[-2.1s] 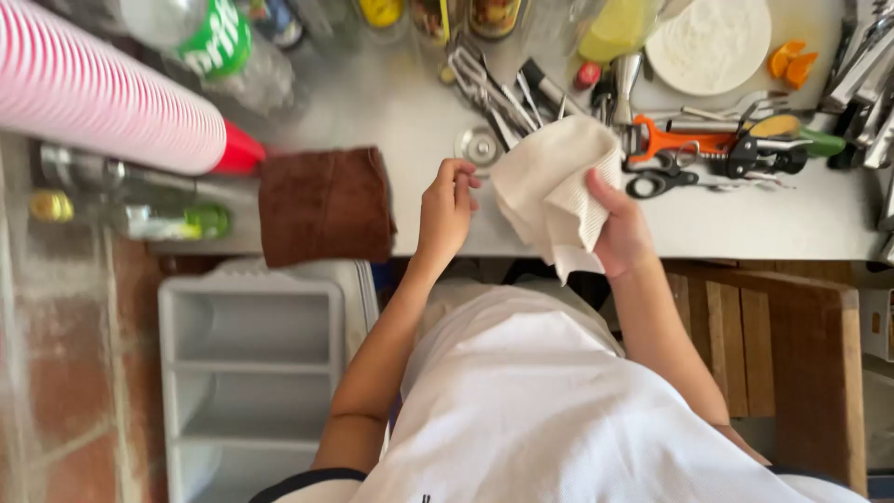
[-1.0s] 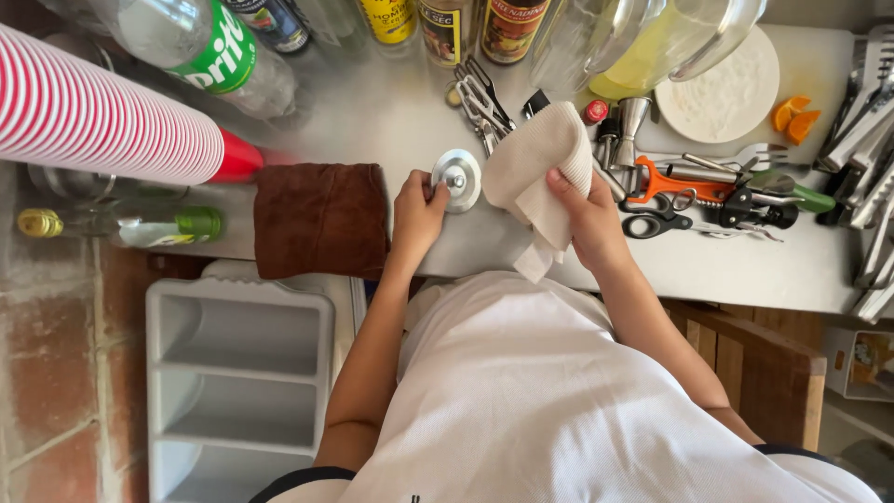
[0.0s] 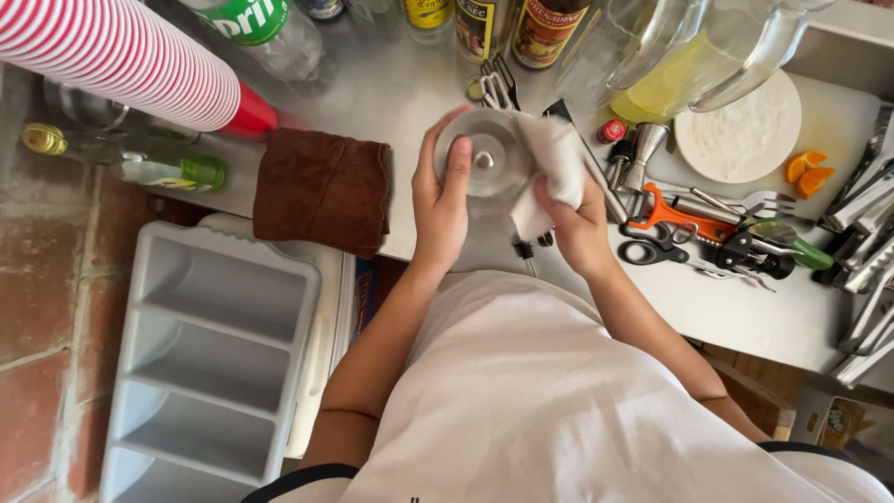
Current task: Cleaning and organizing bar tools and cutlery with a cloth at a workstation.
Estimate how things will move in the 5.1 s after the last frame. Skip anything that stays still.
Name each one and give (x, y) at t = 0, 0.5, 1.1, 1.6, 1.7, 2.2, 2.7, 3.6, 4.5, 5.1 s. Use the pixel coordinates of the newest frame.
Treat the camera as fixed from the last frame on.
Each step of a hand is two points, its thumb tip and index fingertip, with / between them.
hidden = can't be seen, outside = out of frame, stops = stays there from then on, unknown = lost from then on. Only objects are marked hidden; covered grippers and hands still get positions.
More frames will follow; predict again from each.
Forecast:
white ribbed cloth: (550, 168) (532, 150) (514, 152) (524, 146) (511, 157) (516, 158) (559, 161) (577, 163) (549, 217) (536, 207)
round metal lid with knob: (483, 158) (504, 155) (493, 166) (486, 174) (480, 150) (502, 163) (523, 177) (524, 194) (506, 172) (489, 166)
left hand: (464, 143)/(469, 114) (510, 183)/(497, 126) (463, 168)/(497, 151) (470, 177)/(506, 155) (459, 173)/(492, 168) (471, 176)/(502, 154) (532, 225)/(547, 190) (513, 205)/(512, 183) (506, 201)/(497, 163) (484, 187)/(477, 157)
right hand: (541, 200)/(531, 152) (538, 187)/(518, 165) (514, 226)/(499, 172) (523, 209)/(517, 151) (514, 237)/(501, 178) (517, 237)/(503, 170) (568, 179)/(557, 145) (572, 171)/(589, 144) (539, 215)/(545, 209) (538, 209)/(536, 181)

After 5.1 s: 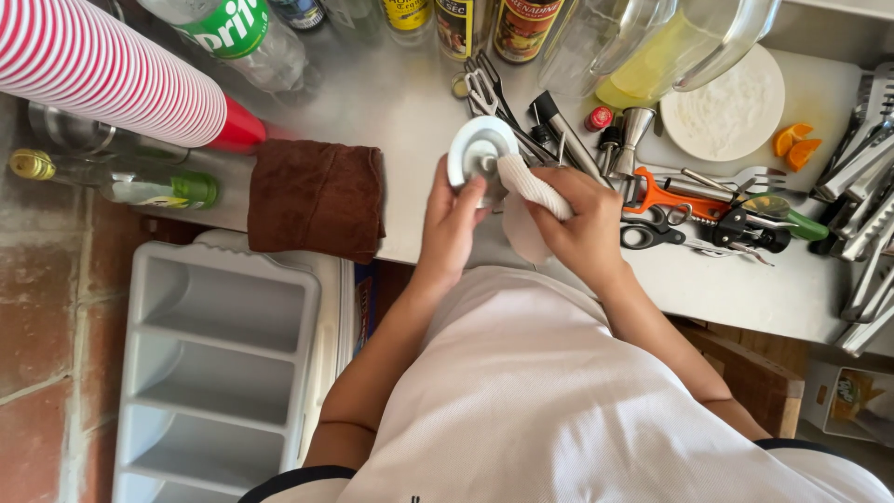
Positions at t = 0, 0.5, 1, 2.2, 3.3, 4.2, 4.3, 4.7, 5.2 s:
white ribbed cloth: (531, 198) (513, 175) (425, 208) (187, 201) (435, 186) (593, 118) (589, 116) (557, 113) (519, 103)
round metal lid with knob: (483, 158) (444, 182) (348, 219) (137, 218) (272, 183) stops
small metal ice tongs: hidden hidden hidden hidden hidden (478, 139) (477, 135) (467, 132) (456, 95)
left hand: (478, 180)/(472, 149) (450, 189)/(447, 174) (361, 204)/(395, 199) (215, 222)/(189, 203) (386, 195)/(384, 190) (504, 151)/(495, 175) (499, 149)/(495, 173) (471, 137)/(467, 171) (440, 121)/(452, 140)
right hand: (533, 201)/(530, 171) (507, 178)/(511, 153) (419, 209)/(393, 179) (195, 220)/(186, 141) (445, 173)/(443, 167) (602, 114)/(603, 109) (596, 113)/(597, 106) (562, 107)/(562, 98) (533, 96)/(529, 89)

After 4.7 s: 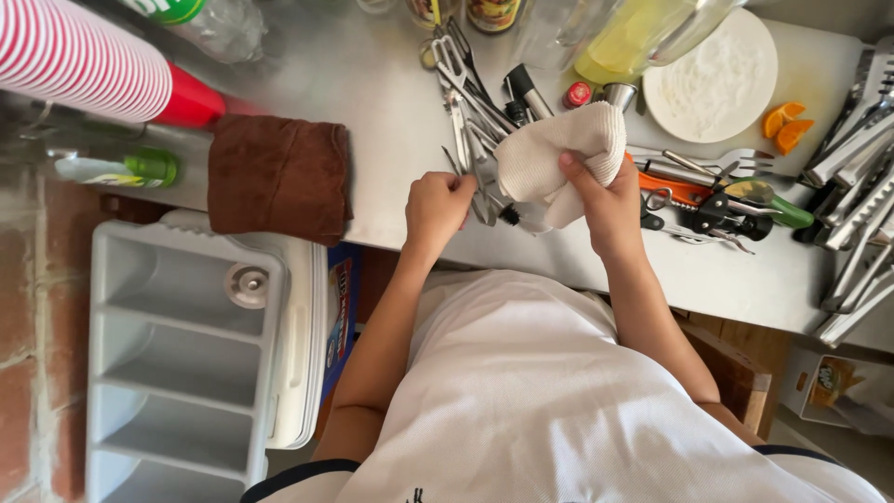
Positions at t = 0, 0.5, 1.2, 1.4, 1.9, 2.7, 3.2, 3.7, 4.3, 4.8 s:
white ribbed cloth: (559, 161) (520, 150) (545, 134) (553, 119) (503, 176) (488, 187) (525, 156) (495, 191) (497, 170) (444, 204)
small metal ice tongs: (465, 170) (457, 142) (485, 178) (457, 168) (476, 163) (468, 136) (479, 148) (472, 143) (466, 153) (446, 139)
left hand: (469, 176)/(466, 210) (438, 171)/(451, 186) (454, 207)/(460, 219) (437, 194)/(450, 211) (460, 182)/(467, 193) (459, 193)/(461, 174) (451, 201)/(456, 185) (464, 214)/(469, 166) (441, 201)/(443, 203) (424, 215)/(407, 192)
right hand: (564, 157)/(565, 144) (535, 146)/(530, 134) (540, 118)/(528, 107) (570, 97)/(563, 83) (511, 144)/(492, 145) (481, 161)/(471, 151) (558, 106)/(542, 99) (496, 147)/(477, 143) (510, 120)/(490, 116) (447, 152)/(414, 140)

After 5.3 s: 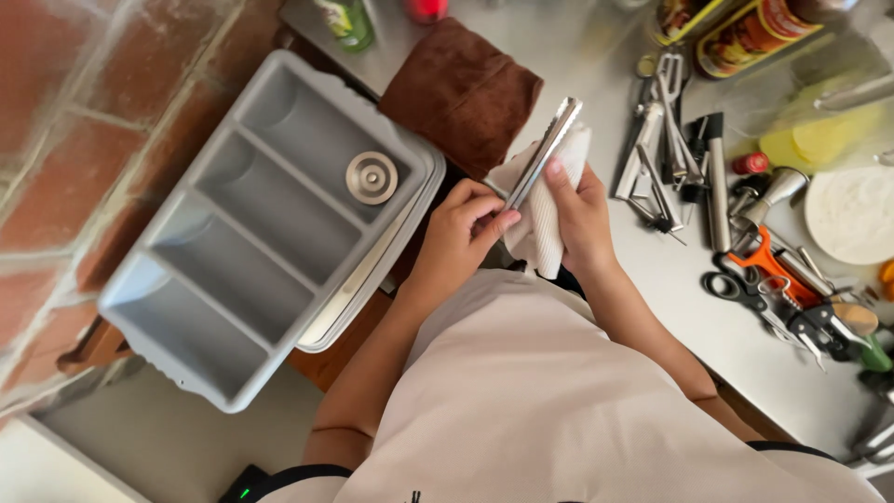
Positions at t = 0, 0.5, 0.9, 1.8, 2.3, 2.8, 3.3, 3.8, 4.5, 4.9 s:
white ribbed cloth: (542, 196) (432, 150) (364, 141) (524, 192) (730, 273) (829, 266) (809, 252) (745, 229) (561, 189) (460, 151)
small metal ice tongs: (542, 156) (387, 136) (329, 144) (284, 80) stops
black and metal pour spout: (658, 222) (658, 222) (658, 222) (658, 222) (658, 222) (658, 222) (697, 223) (637, 197) (529, 149) (368, 117)
left hand: (518, 217)/(506, 211) (386, 192)/(376, 190) (361, 181)/(342, 160) (492, 212)/(493, 191) (638, 261)/(642, 249) (674, 253)/(697, 231) (729, 233)/(725, 208) (714, 220)/(726, 196) (533, 159)/(530, 128) (337, 111)/(351, 89)
right hand: (556, 163)/(540, 155) (437, 137)/(442, 106) (366, 125)/(369, 100) (555, 174)/(539, 161) (784, 257)/(751, 240) (874, 255)/(857, 237) (856, 247)/(849, 229) (738, 223)/(787, 173) (575, 166)/(563, 153) (470, 117)/(459, 114)

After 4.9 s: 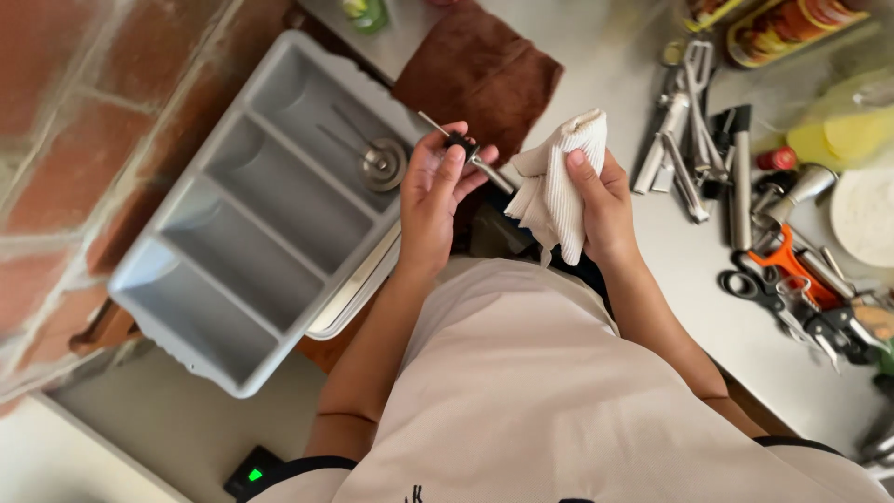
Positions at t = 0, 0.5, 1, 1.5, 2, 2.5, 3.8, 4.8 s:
white ribbed cloth: (562, 184) (441, 152) (416, 149) (428, 143) (438, 141) (447, 135) (396, 110) (447, 142)
small metal ice tongs: (351, 137) (351, 137) (351, 137) (351, 137) (351, 137) (351, 137) (295, 105) (402, 276)
black and metal pour spout: (462, 148) (383, 150) (371, 150) (402, 133) (410, 133) (421, 139) hidden (448, 222)
left hand: (453, 151)/(462, 127) (384, 146)/(372, 132) (374, 153)/(355, 132) (405, 140)/(389, 126) (414, 134)/(393, 118) (425, 133)/(413, 120) (332, 142)/(333, 126) (392, 155)/(396, 137)
right hand: (577, 153)/(560, 147) (444, 121)/(432, 119) (414, 127)/(405, 127) (429, 116)/(421, 116) (444, 116)/(435, 113) (452, 110)/(444, 109) (400, 83)/(386, 79) (459, 112)/(446, 105)

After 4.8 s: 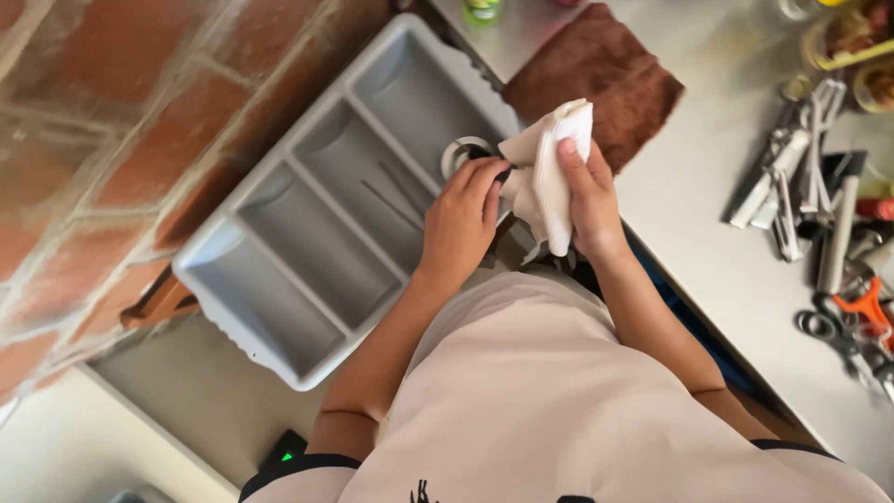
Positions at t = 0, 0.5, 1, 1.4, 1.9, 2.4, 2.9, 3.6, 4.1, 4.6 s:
white ribbed cloth: (550, 170) (763, 270) (870, 329) (875, 328) (840, 293) (853, 299) outside (887, 330) (833, 337) (893, 326)
small metal ice tongs: (784, 218) (784, 218) (784, 218) (762, 240) outside (852, 307) (879, 302) (833, 319) (844, 313) (849, 274)
left hand: (498, 183)/(504, 165) (726, 268)/(737, 249) (778, 285)/(793, 270) (773, 283)/(789, 279) (849, 356)/(856, 343) (843, 344)/(802, 330) (842, 334)/(800, 351) (791, 323)/(762, 332) (821, 338)/(790, 353) (818, 316)/(788, 317)
right hand: (572, 142)/(552, 131) (739, 265)/(779, 233) (891, 342)/(884, 315) outside outside/(876, 294) (886, 299)/(860, 286) outside outside outside/(879, 293) outside

